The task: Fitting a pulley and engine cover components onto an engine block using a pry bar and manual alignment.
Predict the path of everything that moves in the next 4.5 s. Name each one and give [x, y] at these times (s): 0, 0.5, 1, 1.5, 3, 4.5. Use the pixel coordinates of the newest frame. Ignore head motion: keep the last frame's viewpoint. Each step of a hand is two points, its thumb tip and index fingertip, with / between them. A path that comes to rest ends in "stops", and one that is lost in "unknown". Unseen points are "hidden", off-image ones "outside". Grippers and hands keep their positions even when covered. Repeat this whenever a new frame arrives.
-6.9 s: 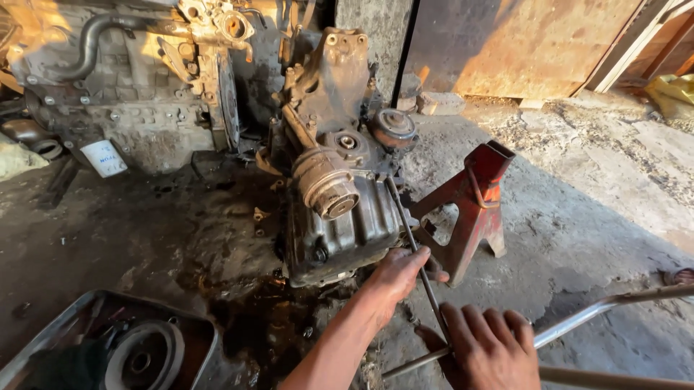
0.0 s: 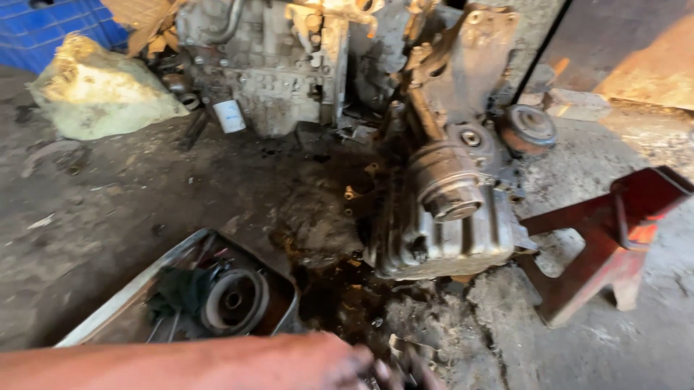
T-handle socket wrench: hidden [125, 362] [121, 359] [109, 350] [117, 345] [117, 345]
large slotted crankshaft pulley: [233, 300] [233, 300] [231, 309] [243, 306] [287, 282] [573, 128]
pulley bolt with wide washer: hidden outside outside outside [220, 325] hidden
left hand: [367, 356]/outside [169, 342]/[179, 327] [146, 333]/[151, 326] [107, 345]/[130, 311] [212, 318]/[214, 299] [603, 37]/[556, 108]
right hand: [379, 362]/[387, 344] [200, 301]/[206, 314] [189, 321]/[196, 306] [224, 362]/[230, 277] [241, 342]/[281, 257] outside/[610, 26]

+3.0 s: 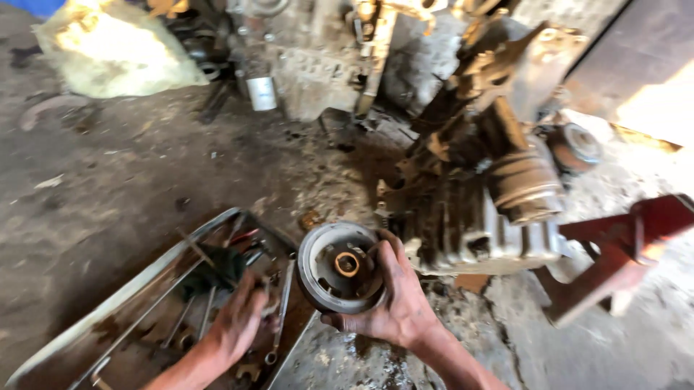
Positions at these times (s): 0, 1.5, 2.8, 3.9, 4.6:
large slotted crankshaft pulley: [344, 266] [643, 150] [528, 182] [532, 174] [528, 180]
left hand: [266, 296]/[259, 277] outside/[653, 132] [596, 132]/[586, 164] [545, 127]/[556, 173] [534, 146]/[543, 192]
right hand: [332, 321]/[363, 242] outside [536, 117]/[505, 111] [593, 98]/[597, 121] [587, 102]/[599, 118]

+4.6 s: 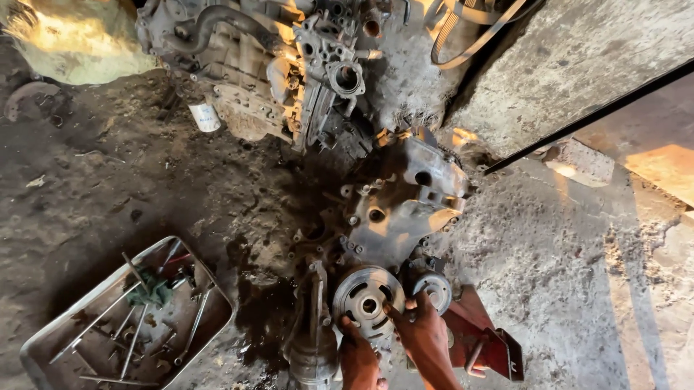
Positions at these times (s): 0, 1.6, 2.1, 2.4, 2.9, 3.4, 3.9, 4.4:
pulley bolt with wide washer: hidden hidden hidden hidden [383, 319] [375, 309] [369, 307] hidden
left hand: [338, 316]/[356, 333] [338, 315]/[377, 341] unknown
right hand: [385, 302]/[404, 308] [383, 301]/[396, 316] [380, 317]/[397, 324] [387, 333]/[391, 324] [382, 324]/[384, 315] [375, 311]/[379, 305] [365, 313]/[381, 320] [367, 300]/[385, 320]

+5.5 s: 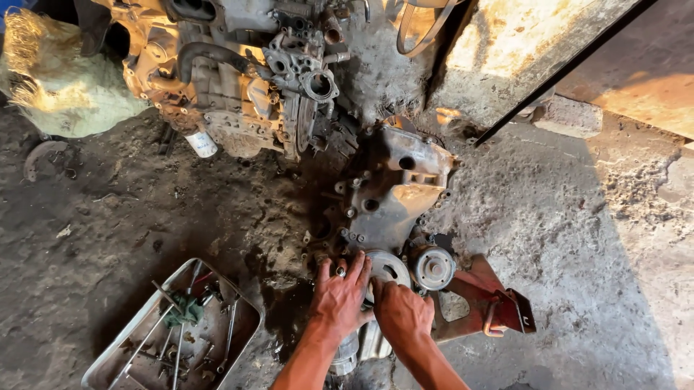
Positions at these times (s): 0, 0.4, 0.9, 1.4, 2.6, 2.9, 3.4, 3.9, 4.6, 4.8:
left hand: [382, 317]/[370, 260] [381, 316]/[370, 261] [379, 318]/[371, 261] [373, 316]/[367, 265] [367, 313]/[371, 260] [370, 319]/[370, 260] [363, 313]/[369, 260] [378, 318]/[368, 259] [377, 318]/[368, 260] [371, 319]/[367, 261]
right hand: [374, 280]/[383, 311] [394, 304]/[381, 284] [367, 296]/[385, 285] [371, 290]/[387, 308] [381, 295]/[390, 295] [375, 293]/[371, 312] [385, 304]/[381, 294] [375, 288]/[381, 319] [366, 294]/[385, 294] [376, 306]/[377, 283]

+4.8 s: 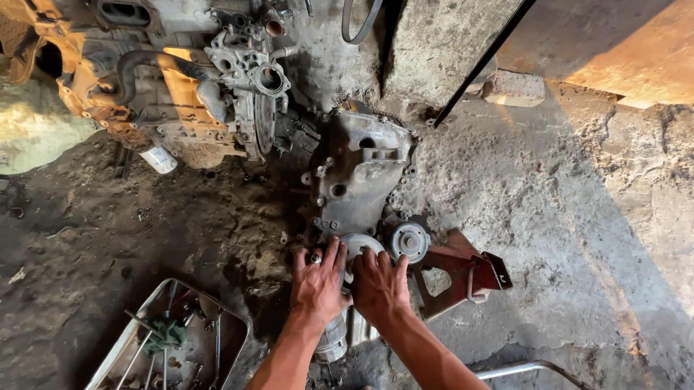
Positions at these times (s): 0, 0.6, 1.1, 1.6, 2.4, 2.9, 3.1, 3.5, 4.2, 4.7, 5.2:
right hand: [359, 286]/[357, 263] [357, 286]/[365, 273] [352, 275]/[370, 277] [348, 270]/[363, 290] [351, 266]/[373, 273] [357, 263]/[364, 290] [352, 278]/[367, 268] [353, 267]/[365, 289] [350, 263]/[367, 290] [352, 267]/[366, 290] [358, 277]/[367, 271]

